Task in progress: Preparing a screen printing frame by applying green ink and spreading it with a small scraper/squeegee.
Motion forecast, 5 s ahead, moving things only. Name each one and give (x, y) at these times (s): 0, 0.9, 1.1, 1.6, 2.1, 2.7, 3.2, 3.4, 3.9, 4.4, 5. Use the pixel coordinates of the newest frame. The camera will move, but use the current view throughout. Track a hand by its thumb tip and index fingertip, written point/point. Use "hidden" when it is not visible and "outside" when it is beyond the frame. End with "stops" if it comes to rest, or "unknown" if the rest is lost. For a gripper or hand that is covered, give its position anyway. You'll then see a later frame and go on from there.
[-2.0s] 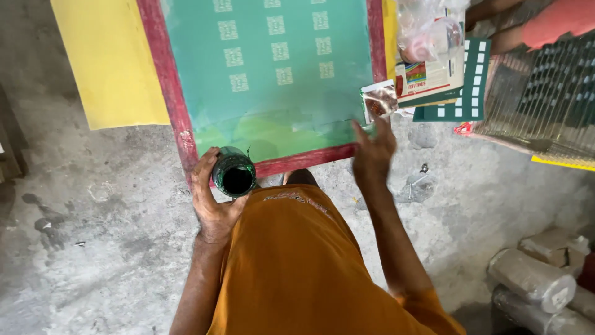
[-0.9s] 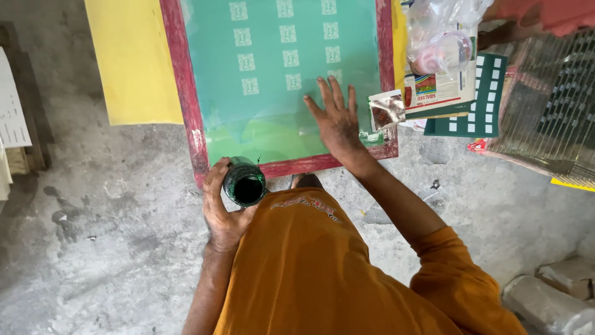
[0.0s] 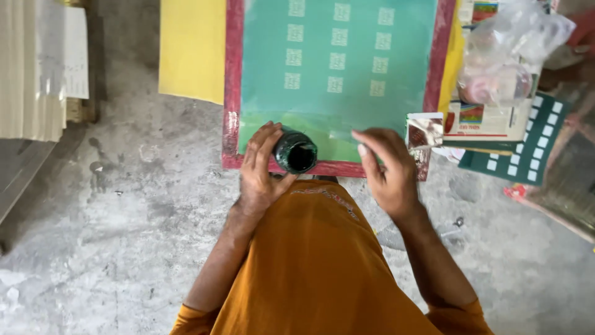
dark green ink jar: (295, 152) (276, 147) (267, 148) (267, 149) (274, 147) (198, 160) (194, 163) (198, 164) (199, 165) (199, 164) (199, 158)
left hand: (298, 163)/(279, 132) (295, 170)/(266, 125) (289, 170)/(253, 126) (278, 170)/(251, 125) (282, 173)/(257, 126) (223, 171)/(178, 150) (221, 172)/(175, 155) (224, 173)/(177, 153) (224, 174)/(178, 156) (224, 172)/(178, 154) (225, 168)/(178, 147)
right hand: (357, 149)/(354, 134) (304, 174)/(311, 131) (296, 179)/(308, 135) (278, 177)/(274, 136) (294, 167)/(298, 148) (381, 121)/(363, 98) (380, 121)/(360, 104) (378, 117)/(361, 97) (381, 115)/(362, 99) (375, 117)/(356, 104) (369, 121)/(351, 114)

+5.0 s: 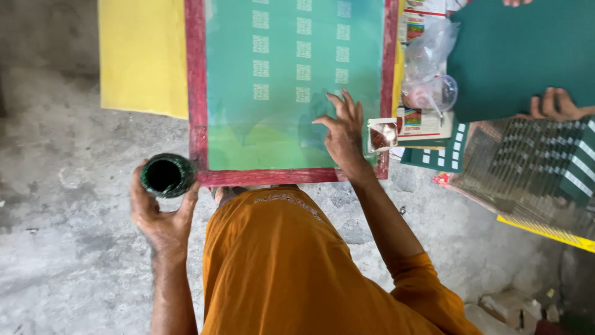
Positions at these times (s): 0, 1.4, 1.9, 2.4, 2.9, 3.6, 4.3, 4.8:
dark green ink jar: (168, 175) (151, 201) (153, 204) (145, 204) (149, 194) (148, 196) (163, 184) (235, 213)
left hand: (199, 184)/(143, 165) (182, 202)/(120, 194) (186, 204)/(123, 198) (180, 203)/(116, 198) (180, 197)/(120, 186) (177, 200)/(117, 187) (196, 190)/(140, 170) (264, 213)/(220, 194)
right hand: (333, 126)/(316, 120) (286, 115)/(259, 104) (277, 104)/(251, 95) (274, 102)/(255, 99) (264, 125)/(243, 121) (238, 136)/(215, 125) (372, 159)/(375, 144) (429, 105)/(450, 77)

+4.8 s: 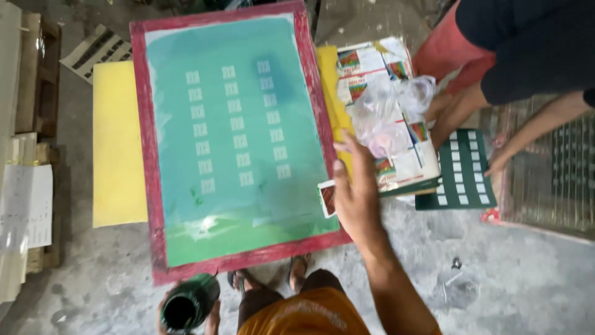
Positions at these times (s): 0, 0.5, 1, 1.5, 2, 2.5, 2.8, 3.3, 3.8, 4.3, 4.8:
dark green ink jar: (190, 303) (245, 326) outside outside (234, 265) (216, 268) (206, 275) (217, 267) (220, 233) (207, 230) (239, 236)
thin ink-coated wooden stick: hidden outside outside outside (242, 276) (212, 289) (198, 295) (219, 280) (274, 217) (296, 207) (252, 241)
left hand: (220, 299)/(175, 285) outside/(221, 301) outside outside (249, 276)/(208, 256) (221, 278)/(189, 257) (219, 286)/(184, 265) (222, 281)/(198, 254) (232, 246)/(200, 223) (220, 241)/(186, 219) (242, 252)/(219, 224)
right hand: (335, 161)/(343, 132) (253, 208)/(245, 177) (247, 303)/(248, 260) (329, 246)/(331, 233) (307, 220)/(299, 208) (229, 294)/(213, 284) (211, 301)/(202, 293) (229, 286)/(225, 277) (299, 223)/(299, 221) (314, 216)/(315, 217) (253, 251)/(253, 244)

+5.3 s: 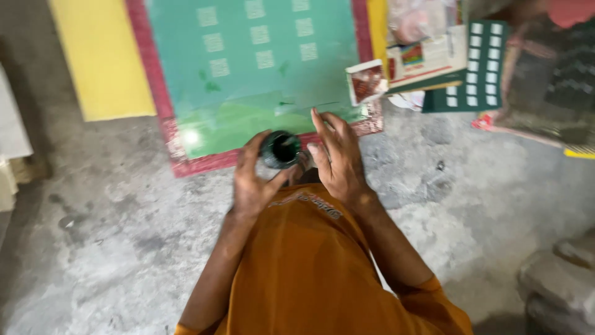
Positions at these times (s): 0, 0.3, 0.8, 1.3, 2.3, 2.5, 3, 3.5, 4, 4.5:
dark green ink jar: (280, 150) (229, 176) (182, 214) (176, 221) (166, 223) (159, 223) (137, 219) (137, 223) (150, 229) (216, 218)
small red and white scraper card: (366, 82) (370, 84) (307, 101) (298, 108) (286, 143) (323, 116) (361, 110) (352, 103) (341, 104) (317, 95)
left hand: (290, 167)/(267, 132) (252, 184)/(213, 164) (207, 211)/(157, 214) (202, 216)/(151, 222) (193, 220)/(142, 222) (186, 221)/(137, 222) (165, 221)/(114, 218) (164, 223)/(112, 223) (178, 228)/(128, 229) (238, 210)/(193, 223)
right hand: (313, 141)/(316, 111) (366, 94)/(392, 76) (321, 108)/(318, 91) (308, 110)/(299, 103) (300, 131)/(282, 130) (328, 122)/(309, 115) (364, 117)/(355, 108) (359, 111)/(349, 103) (353, 102)/(344, 95) (334, 84)/(315, 85)

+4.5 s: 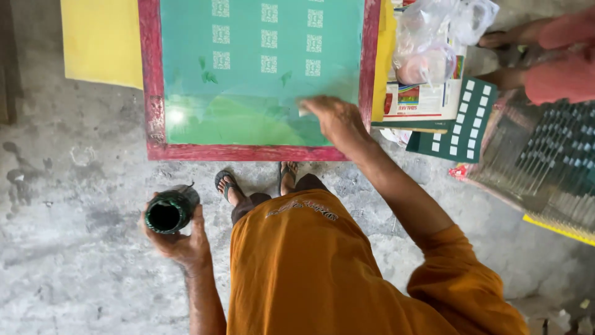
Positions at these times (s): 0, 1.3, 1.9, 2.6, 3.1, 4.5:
dark green ink jar: (171, 209) (300, 163) (309, 146) (304, 141) (319, 111) (289, 155)
small red and white scraper card: (305, 110) (362, 92) (355, 100) (355, 100) (355, 100) (352, 104)
thin ink-coated wooden stick: hidden hidden hidden (334, 132) (342, 73) hidden
left hand: (198, 206)/(144, 210) (309, 173)/(282, 146) (313, 162)/(290, 130) (308, 158)/(288, 126) (324, 126)/(301, 102) (304, 168)/(270, 144)
right hand: (324, 103)/(305, 100) (365, 95)/(364, 86) (340, 147)/(340, 128) (353, 134)/(357, 129) (372, 67)/(372, 67) (359, 106)/(380, 86)

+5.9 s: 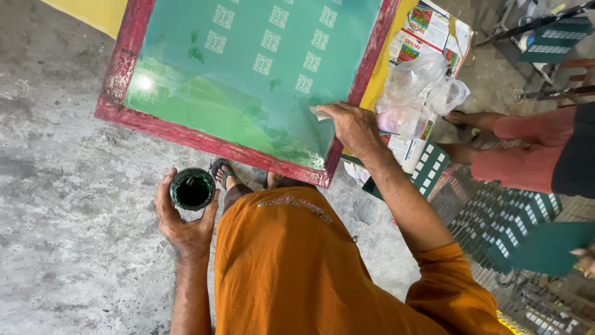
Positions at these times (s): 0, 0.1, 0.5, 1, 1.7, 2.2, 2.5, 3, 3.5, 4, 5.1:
dark green ink jar: (192, 189) (192, 187) (187, 183) (199, 177) (193, 170) (186, 173) (189, 179) (190, 177) (191, 173) (200, 184) (219, 192)
small red and white scraper card: (321, 113) (329, 114) (353, 60) (342, 57) (328, 101) (368, 42) (364, 10) (353, 31) (336, 82) (358, 31) (356, 42)
left hand: (217, 192)/(168, 177) (215, 191)/(166, 176) (218, 181)/(162, 174) (229, 174)/(173, 174) (221, 169)/(164, 163) (218, 171)/(158, 167) (218, 172)/(160, 174) (220, 169)/(162, 174) (222, 169)/(163, 168) (229, 176)/(173, 182) (245, 180)/(192, 191)
right hand: (334, 112)/(323, 105) (337, 109)/(330, 102) (364, 62)/(355, 51) (356, 64)/(343, 52) (339, 104)/(329, 93) (376, 47)/(369, 36) (375, 19)/(364, 4) (364, 35)/(355, 25) (349, 78)/(339, 69) (372, 33)/(354, 31) (364, 40)/(352, 29)

